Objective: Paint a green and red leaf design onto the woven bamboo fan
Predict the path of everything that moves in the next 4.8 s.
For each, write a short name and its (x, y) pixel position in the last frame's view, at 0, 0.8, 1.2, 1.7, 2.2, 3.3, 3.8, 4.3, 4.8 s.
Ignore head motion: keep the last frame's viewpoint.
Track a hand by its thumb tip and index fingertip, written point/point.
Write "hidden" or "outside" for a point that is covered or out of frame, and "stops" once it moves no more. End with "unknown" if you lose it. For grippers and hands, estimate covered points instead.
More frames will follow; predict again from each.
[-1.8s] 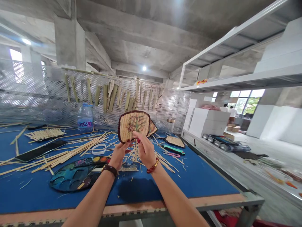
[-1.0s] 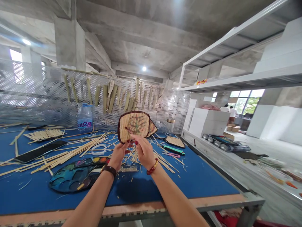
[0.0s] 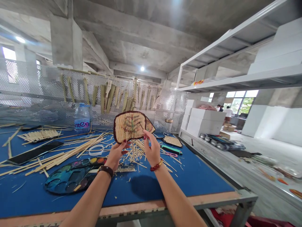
thin paintbrush: (144, 131) (144, 131) (145, 129) (143, 133) (142, 134) (146, 136) (146, 138) (148, 135) (146, 138)
right hand: (146, 139)/(143, 131) (146, 137)/(143, 129) (148, 137)/(145, 129) (145, 139)/(141, 133) (146, 139)/(142, 133) (148, 139)/(145, 135) (148, 139)/(143, 138) stops

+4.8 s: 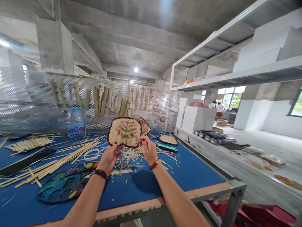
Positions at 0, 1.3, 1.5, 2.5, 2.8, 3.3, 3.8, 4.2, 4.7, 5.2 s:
thin paintbrush: (141, 139) (142, 135) (140, 136) (139, 136) (142, 135) (142, 136) (148, 129) (136, 137) (142, 136) (143, 135)
right hand: (145, 138)/(140, 139) (146, 137)/(142, 135) (144, 138)/(139, 137) (143, 139)/(140, 137) (145, 139)/(143, 135) (146, 138)/(142, 136) (153, 136)/(150, 131) (141, 141)/(136, 137) (146, 139)/(142, 136) (146, 139)/(142, 136)

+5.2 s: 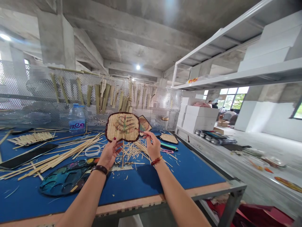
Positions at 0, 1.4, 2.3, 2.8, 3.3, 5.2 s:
thin paintbrush: (144, 133) (145, 132) (141, 130) (142, 130) (141, 128) (98, 158)
right hand: (147, 137)/(143, 133) (148, 136)/(143, 132) (146, 136)/(141, 131) (146, 135)/(140, 129) (146, 134)/(142, 128) (100, 156)/(101, 159)

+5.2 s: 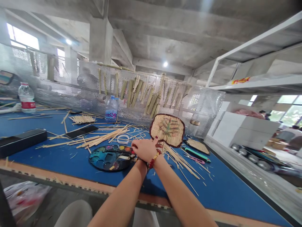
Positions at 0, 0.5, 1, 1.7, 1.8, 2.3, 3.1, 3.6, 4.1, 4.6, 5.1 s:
thin paintbrush: (132, 148) (142, 139) (154, 129) (180, 133) (180, 133) (179, 133) (177, 135) (169, 134) (169, 134) (171, 133) (172, 132)

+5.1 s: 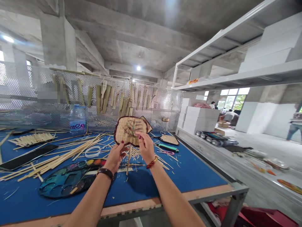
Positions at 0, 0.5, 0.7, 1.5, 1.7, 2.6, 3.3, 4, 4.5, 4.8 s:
woven bamboo fan with leaf design: (131, 131) (130, 131) (124, 128) (44, 138) (17, 143) (39, 142) (95, 138) (97, 139) stops
thin paintbrush: (137, 134) (138, 133) (147, 129) (92, 154) (67, 164) (68, 163) (111, 132) (104, 137) stops
left hand: (126, 141)/(126, 143) (126, 141)/(126, 142) (119, 139)/(119, 140) (29, 160)/(30, 159) (16, 167)/(15, 167) (29, 165)/(28, 164) (88, 156)/(90, 156) (89, 156)/(94, 157) stops
right hand: (141, 138)/(136, 133) (144, 137)/(139, 132) (149, 135)/(148, 129) (95, 152)/(89, 156) (70, 161)/(65, 166) (71, 160)/(65, 166) (123, 133)/(115, 133) (111, 137)/(103, 139) stops

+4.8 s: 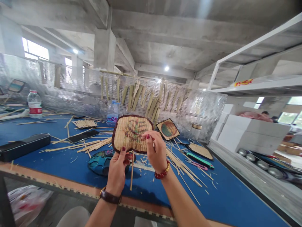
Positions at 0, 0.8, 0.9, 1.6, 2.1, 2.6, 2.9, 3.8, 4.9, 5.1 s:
woven bamboo fan with leaf design: (133, 134) (133, 133) (133, 133) (133, 134) (143, 122) (153, 124) (148, 127) stops
thin paintbrush: (143, 136) (136, 137) (134, 137) (166, 136) (169, 136) (177, 135) (176, 134) (160, 137) (167, 135) (162, 136)
left hand: (127, 148)/(128, 149) (127, 147)/(129, 148) (127, 148)/(128, 148) (129, 148)/(128, 150) (138, 138)/(137, 138) (146, 135)/(147, 135) (142, 137)/(143, 137) stops
right hand: (148, 137)/(141, 138) (143, 139)/(136, 139) (141, 139)/(135, 140) (179, 136)/(170, 137) (173, 138)/(171, 137) (178, 139)/(177, 133) (179, 139)/(178, 130) (163, 142)/(158, 137) (170, 140)/(165, 136) (167, 140)/(163, 137)

